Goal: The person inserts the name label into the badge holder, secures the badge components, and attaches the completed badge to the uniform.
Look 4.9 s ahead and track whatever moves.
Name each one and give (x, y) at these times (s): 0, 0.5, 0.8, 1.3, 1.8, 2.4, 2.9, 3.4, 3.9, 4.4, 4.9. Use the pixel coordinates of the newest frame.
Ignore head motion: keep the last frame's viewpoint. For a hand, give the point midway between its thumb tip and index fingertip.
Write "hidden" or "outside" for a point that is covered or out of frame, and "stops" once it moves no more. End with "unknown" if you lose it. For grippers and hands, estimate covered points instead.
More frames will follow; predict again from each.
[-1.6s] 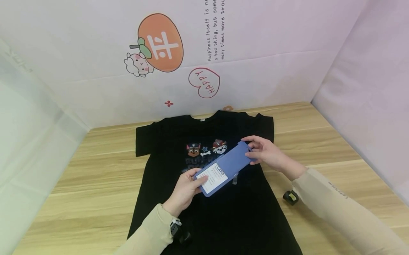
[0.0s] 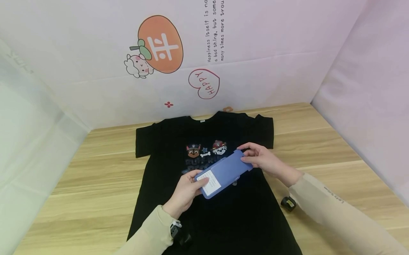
right hand: (244, 154) (243, 156) (242, 157) (240, 157) (240, 157) (242, 154) (241, 156) (240, 159) (239, 160) stops

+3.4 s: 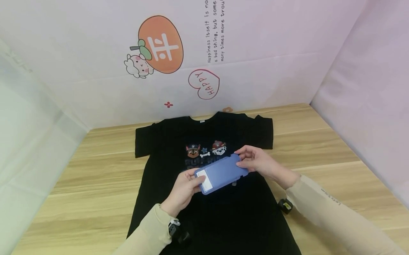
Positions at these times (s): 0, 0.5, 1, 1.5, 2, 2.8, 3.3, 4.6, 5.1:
blue badge holder with name card: (221, 174) (220, 174) (220, 174) (220, 175) (220, 175) (218, 175) (215, 174) (209, 175) (209, 175)
metal badge clip with clear strap: (234, 184) (234, 184) (234, 184) (234, 184) (234, 184) (234, 184) (234, 184) (234, 184) (236, 172)
right hand: (240, 159) (239, 160) (237, 160) (236, 161) (235, 162) (232, 162) (237, 153) (236, 163) (236, 166)

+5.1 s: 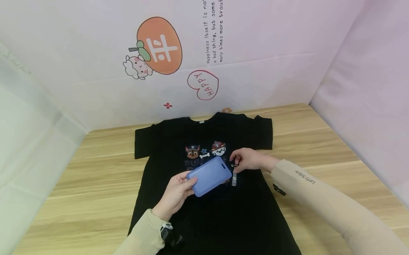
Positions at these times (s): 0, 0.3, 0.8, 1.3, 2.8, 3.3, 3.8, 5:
metal badge clip with clear strap: (235, 174) (235, 174) (234, 176) (232, 176) (232, 158) stops
right hand: (236, 167) (236, 169) (235, 170) (233, 169) (238, 152) stops

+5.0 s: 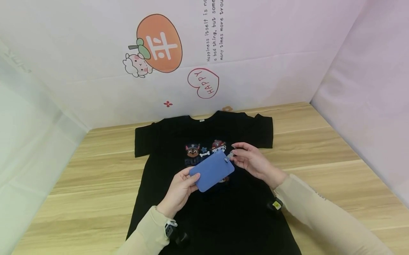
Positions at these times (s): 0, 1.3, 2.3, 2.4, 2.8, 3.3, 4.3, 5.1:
blue badge holder with name card: (212, 171) (217, 174) (217, 178) (217, 178) (218, 178) (219, 178) (219, 179) (218, 184)
metal badge clip with clear strap: (231, 155) (221, 159) stops
left hand: (206, 171) (212, 166) (222, 164) (223, 164) (224, 164) stops
right hand: (237, 149) (227, 149) (222, 150) stops

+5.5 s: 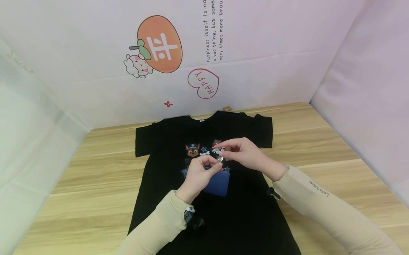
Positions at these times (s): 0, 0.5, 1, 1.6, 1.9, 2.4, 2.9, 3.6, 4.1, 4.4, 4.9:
blue badge holder with name card: (217, 183) (215, 190) (216, 190) (217, 188) (217, 187) (218, 185) (220, 191) (216, 191) (216, 186) stops
right hand: (222, 151) (222, 152) (224, 153) (225, 152) (228, 151) (229, 151) (230, 159) (232, 158) stops

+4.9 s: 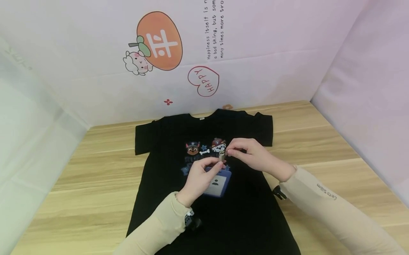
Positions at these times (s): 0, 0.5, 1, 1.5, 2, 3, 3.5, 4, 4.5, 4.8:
blue badge holder with name card: (217, 183) (217, 184) (219, 186) (219, 187) (220, 191) (218, 194) (218, 193) (220, 189) (221, 186) (221, 182)
metal badge clip with clear strap: (222, 157) (221, 157) (220, 159) (219, 160) (217, 162) (217, 164) (217, 164) (220, 158) (221, 154) (222, 152)
left hand: (228, 163) (221, 153) (221, 151) (221, 153) (220, 155) (219, 158) (218, 157) (220, 152) (220, 147) (221, 145)
right hand: (231, 154) (231, 153) (230, 154) (229, 155) (226, 156) (226, 158) (226, 158) (229, 153) (232, 147) (240, 135)

